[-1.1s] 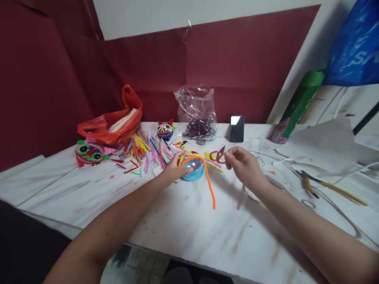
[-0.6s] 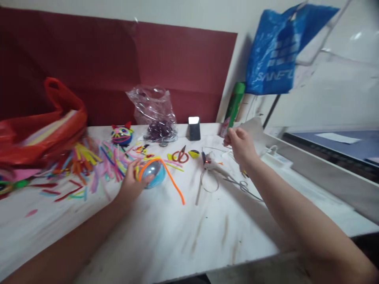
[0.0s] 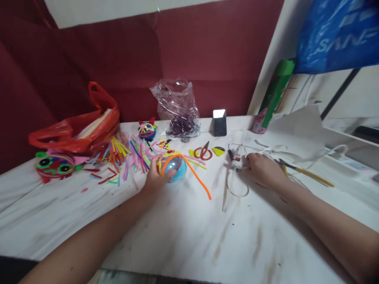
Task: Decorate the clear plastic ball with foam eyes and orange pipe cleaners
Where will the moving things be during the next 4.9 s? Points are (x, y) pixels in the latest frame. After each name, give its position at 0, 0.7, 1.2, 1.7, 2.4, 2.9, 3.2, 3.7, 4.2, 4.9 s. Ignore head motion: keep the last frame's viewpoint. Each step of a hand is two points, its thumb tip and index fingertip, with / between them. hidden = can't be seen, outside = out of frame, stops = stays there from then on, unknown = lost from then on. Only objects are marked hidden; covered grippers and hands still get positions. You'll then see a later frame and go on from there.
orange pipe cleaner: (189, 166) (195, 167) (197, 164) (198, 162) (197, 159) (198, 160) (198, 161) (189, 148) (187, 157) (205, 172)
white hot glue gun: (242, 163) (236, 168) (237, 174) (236, 171) (221, 184) (217, 182) (216, 182) (217, 183) hidden hidden
left hand: (174, 169)/(162, 156) (176, 168)/(168, 155) (177, 167)/(170, 155) (177, 168)/(170, 155) (176, 167)/(164, 155) (179, 169)/(168, 156) (179, 170)/(168, 156) (179, 170)/(168, 157) (176, 169)/(167, 156) (181, 178)/(170, 156)
right hand: (248, 168)/(247, 162) (231, 176)/(226, 181) (232, 186)/(222, 185) (230, 179)/(223, 185) (217, 194)/(215, 203) (215, 193)/(213, 199) (215, 193)/(214, 200) (216, 193)/(217, 203) unknown

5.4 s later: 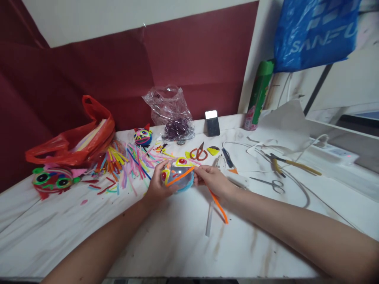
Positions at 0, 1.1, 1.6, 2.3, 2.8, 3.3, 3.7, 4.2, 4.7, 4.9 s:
clear and blue plastic ball with foam eyes: (179, 176) (175, 180) (176, 180) (180, 181) (177, 182) (176, 184) (177, 185) (177, 184) (174, 182) (174, 182)
orange pipe cleaner: (200, 175) (195, 190) (192, 195) (198, 193) (195, 196) (193, 200) (195, 202) (194, 203) (190, 199) (190, 197)
left hand: (180, 185)/(170, 161) (175, 187)/(172, 165) (176, 188)/(171, 165) (174, 181)/(176, 166) (179, 191)/(175, 168) (180, 188)/(175, 169) (182, 188)/(178, 170) (179, 189)/(180, 172) (175, 182)/(172, 167) (175, 181)/(172, 168)
right hand: (192, 166)/(196, 177) (190, 179)/(191, 186) (186, 184)/(191, 191) (188, 181)/(195, 190) (184, 183)/(192, 189) (185, 185)/(191, 190) (189, 190)/(193, 193) (186, 189)/(193, 193) (197, 174)/(200, 180) (195, 176)/(201, 184)

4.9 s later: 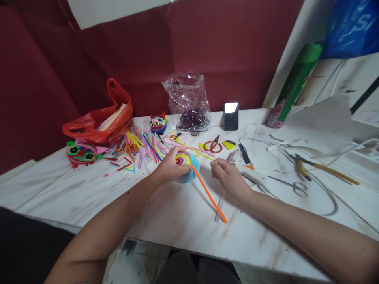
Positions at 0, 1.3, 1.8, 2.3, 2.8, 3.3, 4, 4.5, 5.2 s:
orange pipe cleaner: (201, 183) (189, 184) (192, 185) (198, 189) (196, 190) (190, 186) stops
right hand: (210, 164)/(215, 172) (194, 178)/(187, 173) (191, 176)/(192, 172) (193, 176)/(191, 172) (191, 179)/(191, 173) (196, 177)/(187, 174) (200, 178)/(188, 175) (199, 172)/(195, 174) (195, 170)/(201, 170)

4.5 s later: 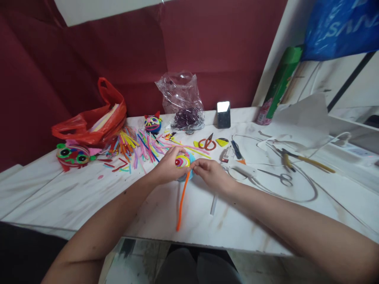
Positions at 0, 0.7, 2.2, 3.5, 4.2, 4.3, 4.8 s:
clear and blue plastic ball with foam eyes: (184, 165) (184, 166) (182, 162) (187, 157) (183, 157) (182, 158) (184, 160)
orange pipe cleaner: (187, 182) (187, 182) (191, 171) (199, 161) (193, 164) (189, 165) (188, 167)
left hand: (188, 168)/(186, 155) (187, 170)/(186, 154) (185, 158)/(180, 148) (184, 166)/(182, 146) (186, 165)/(178, 145) (185, 163)/(176, 144) (181, 166)/(179, 146)
right hand: (194, 169)/(190, 171) (191, 167)/(197, 167) (199, 168)/(189, 163) (201, 163)/(197, 155) (197, 164)/(194, 158) (196, 167)/(193, 159) (196, 163)/(200, 161)

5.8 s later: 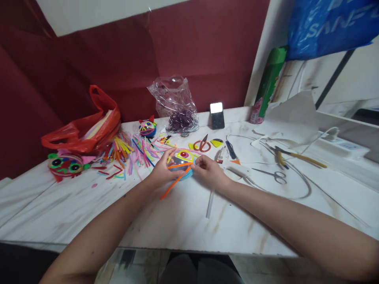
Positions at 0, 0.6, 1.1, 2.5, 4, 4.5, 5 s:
clear and blue plastic ball with foam eyes: (181, 164) (184, 167) (192, 157) (191, 161) (186, 163) stops
orange pipe cleaner: (183, 174) (182, 179) (186, 167) (191, 170) (189, 171) stops
left hand: (185, 172)/(176, 149) (185, 179)/(179, 150) (177, 162)/(175, 166) (186, 171)/(179, 155) (188, 174)/(179, 152) stops
right hand: (191, 165)/(196, 166) (186, 175)/(189, 155) (193, 160)/(199, 146) (194, 159)/(193, 152) (193, 165)/(191, 157) stops

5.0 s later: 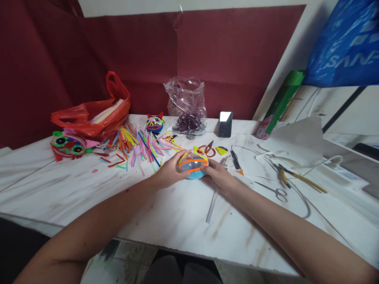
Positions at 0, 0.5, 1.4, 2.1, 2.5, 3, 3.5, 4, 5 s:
orange pipe cleaner: (194, 170) (194, 170) (195, 166) (196, 168) (196, 168) (196, 167) (195, 166) (194, 174) (189, 181)
left hand: (192, 174)/(189, 150) (192, 173)/(190, 150) (188, 167)/(185, 158) (188, 172)/(183, 172) (190, 174)/(184, 175) (185, 166)/(180, 170) (184, 165)/(179, 167) (190, 174)/(186, 151) (195, 176)/(187, 153)

